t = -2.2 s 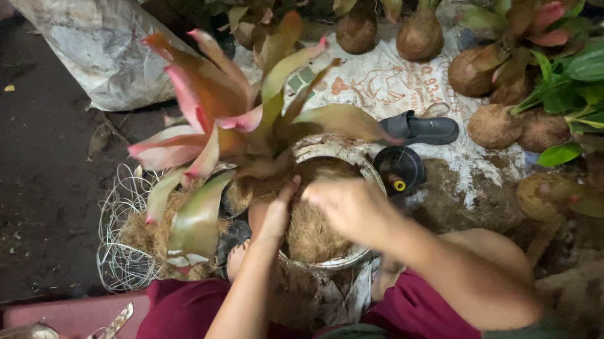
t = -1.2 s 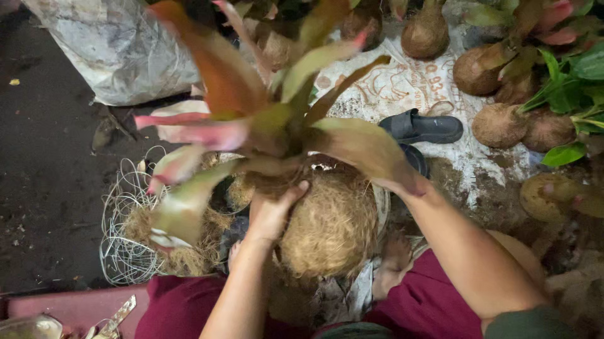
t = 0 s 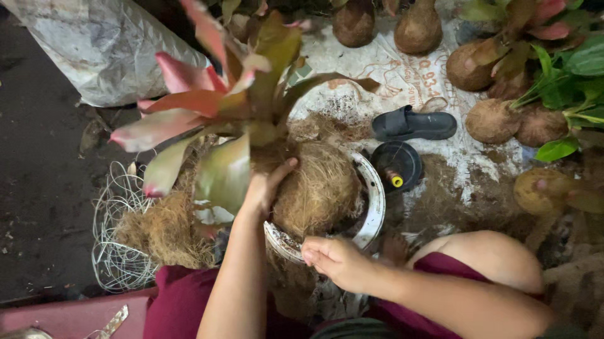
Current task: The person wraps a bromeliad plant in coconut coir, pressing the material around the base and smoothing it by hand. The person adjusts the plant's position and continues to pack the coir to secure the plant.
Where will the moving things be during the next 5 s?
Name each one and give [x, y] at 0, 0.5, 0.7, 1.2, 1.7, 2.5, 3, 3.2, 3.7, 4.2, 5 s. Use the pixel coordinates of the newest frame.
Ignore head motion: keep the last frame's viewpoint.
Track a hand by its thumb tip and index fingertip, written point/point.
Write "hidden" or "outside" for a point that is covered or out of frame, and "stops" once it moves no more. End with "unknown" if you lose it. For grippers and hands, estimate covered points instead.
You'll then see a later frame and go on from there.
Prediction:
bromeliad with coir-wrapped root ball: [250, 137] [230, 141] [229, 143] [242, 145] [257, 134] [212, 144] [229, 144] [238, 140] [262, 136] [276, 130] [234, 140]
left hand: [293, 162]/[289, 153] [265, 163]/[267, 159] [259, 172]/[279, 170] [271, 179]/[272, 163] [288, 160]/[289, 153] [252, 155]/[246, 153] [265, 169]/[261, 152] [274, 176]/[272, 160] [302, 176]/[280, 160] [315, 179]/[308, 168] [260, 163]/[265, 157]
right hand: [302, 252]/[308, 264] [311, 240]/[305, 243] [319, 233]/[314, 232] [349, 160]/[347, 164] [313, 174]/[318, 179] [309, 242]/[313, 255] [334, 188]/[333, 183] [341, 163]/[342, 161] [327, 143]/[331, 143] [330, 144]/[333, 136] [312, 237]/[315, 252]

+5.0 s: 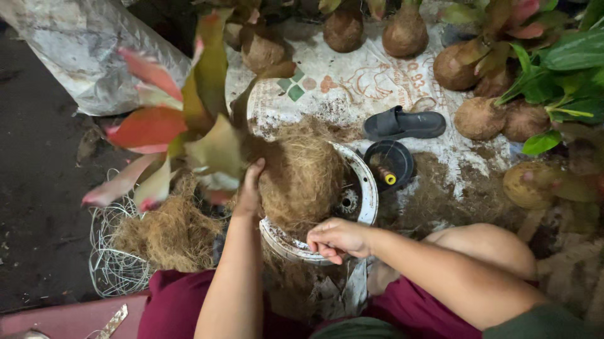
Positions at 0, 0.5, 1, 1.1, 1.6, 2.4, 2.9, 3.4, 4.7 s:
bromeliad with coir-wrapped root ball: [231, 146] [224, 149] [237, 144] [227, 143] [232, 145] [272, 138] [252, 135] [237, 147] [227, 146]
left hand: [257, 167]/[263, 162] [263, 183]/[275, 179] [272, 189]/[270, 174] [264, 172]/[265, 163] [261, 170]/[262, 164] [308, 184]/[303, 168] [292, 159]/[282, 148] [267, 163]/[269, 155] [263, 162]/[268, 152]
right hand: [311, 236]/[315, 251] [335, 161]/[336, 167] [310, 213]/[310, 226] [313, 238]/[312, 251] [346, 156]/[338, 163] [331, 149]/[327, 141] [317, 231]/[324, 243] [310, 235]/[313, 239] [320, 232]/[323, 225]

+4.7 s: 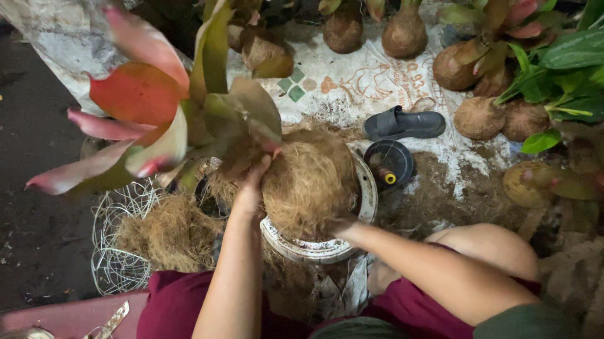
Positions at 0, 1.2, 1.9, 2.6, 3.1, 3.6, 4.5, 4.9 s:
bromeliad with coir-wrapped root ball: [231, 141] [221, 142] [227, 135] [268, 133] [271, 134] [238, 132] [259, 133] [295, 129]
left hand: [266, 158]/[272, 148] [262, 148]/[263, 141] [271, 159]/[282, 157] [294, 167]/[279, 154] [315, 173]/[297, 140] [273, 148]/[248, 143] [282, 177]/[291, 170] [314, 181]/[302, 154]
right hand: [322, 230]/[325, 223] [318, 233]/[323, 244] [333, 196]/[334, 198] [325, 157]/[325, 155] [323, 152]/[322, 147] [319, 228]/[324, 240] [346, 146]/[348, 145] [337, 140]/[339, 141]

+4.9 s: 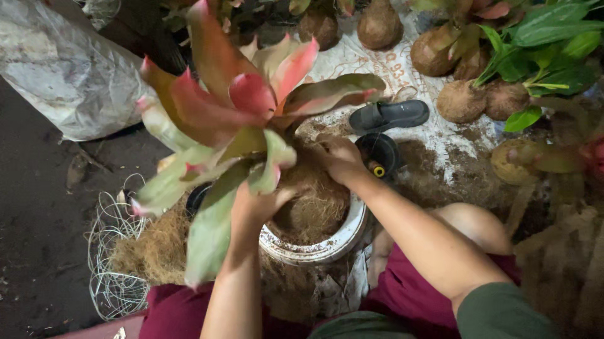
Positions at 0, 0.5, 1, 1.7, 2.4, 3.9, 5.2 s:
bromeliad with coir-wrapped root ball: [269, 141] [244, 141] [200, 152] [231, 146] [212, 156] [210, 157] [209, 168]
left hand: [294, 190]/[280, 165] [282, 160]/[271, 154] [239, 166]/[248, 156] [269, 180]/[268, 175] [253, 181]/[244, 160] [250, 168]/[258, 168] [254, 196]/[232, 171]
right hand: [312, 147]/[316, 148] [306, 205]/[311, 218] [308, 206]/[309, 207] [294, 209]/[292, 218] [332, 163]/[334, 166] [298, 224]/[303, 235] [308, 168]/[312, 168]

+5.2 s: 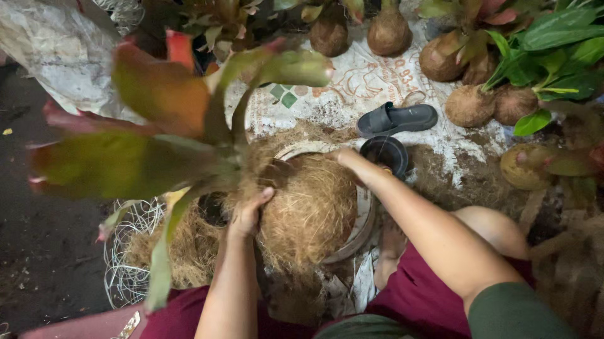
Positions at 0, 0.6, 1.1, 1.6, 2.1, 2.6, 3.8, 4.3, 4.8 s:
bromeliad with coir-wrapped root ball: [226, 165] [258, 157] [267, 150] [246, 146] [220, 155] [226, 167] [255, 145] [224, 148] [227, 153]
left hand: [269, 193]/[248, 168] [286, 177]/[280, 154] [280, 172]/[279, 165] [281, 165]/[273, 155] [257, 165]/[242, 170] [260, 198]/[252, 169] [281, 164]/[266, 158] [256, 161]/[250, 156] [257, 183]/[234, 159]
right hand: [322, 167]/[326, 167] [310, 156]/[314, 155] [316, 146]/[320, 144] [303, 203]/[309, 209] [315, 228]/[315, 235] [337, 167]/[338, 168] [304, 183]/[303, 185] [319, 209]/[316, 205] [333, 158]/[330, 164]

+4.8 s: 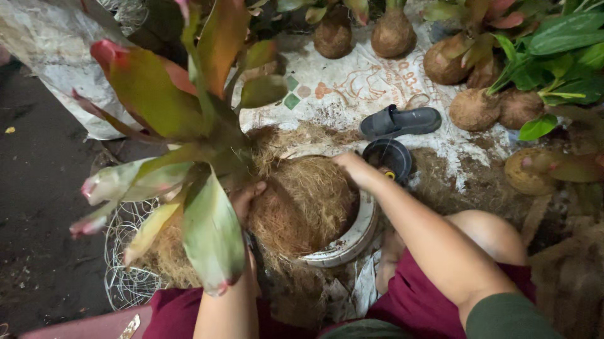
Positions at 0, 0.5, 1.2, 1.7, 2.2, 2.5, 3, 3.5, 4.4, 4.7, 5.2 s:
bromeliad with coir-wrapped root ball: [226, 155] [263, 155] [249, 133] [236, 134] [224, 161] [262, 162] [283, 150] [320, 141] [318, 143] [308, 135] [306, 130]
left hand: [256, 186]/[233, 162] [278, 180]/[270, 158] [275, 152]/[271, 148] [261, 151]/[261, 150] [256, 187]/[251, 173] [262, 191]/[248, 169] [292, 179]/[290, 168] [274, 164]/[272, 153] [249, 184]/[256, 176] [284, 188]/[265, 168] [276, 169]/[270, 160]
right hand: [333, 161]/[330, 167] [293, 159]/[290, 150] [306, 204]/[312, 212] [327, 207]/[337, 208] [330, 164]/[327, 163] [323, 148]/[327, 150] [306, 173]/[303, 163] [313, 173]/[314, 152] [311, 173]/[307, 157] [311, 166]/[306, 156] [305, 168]/[299, 159]

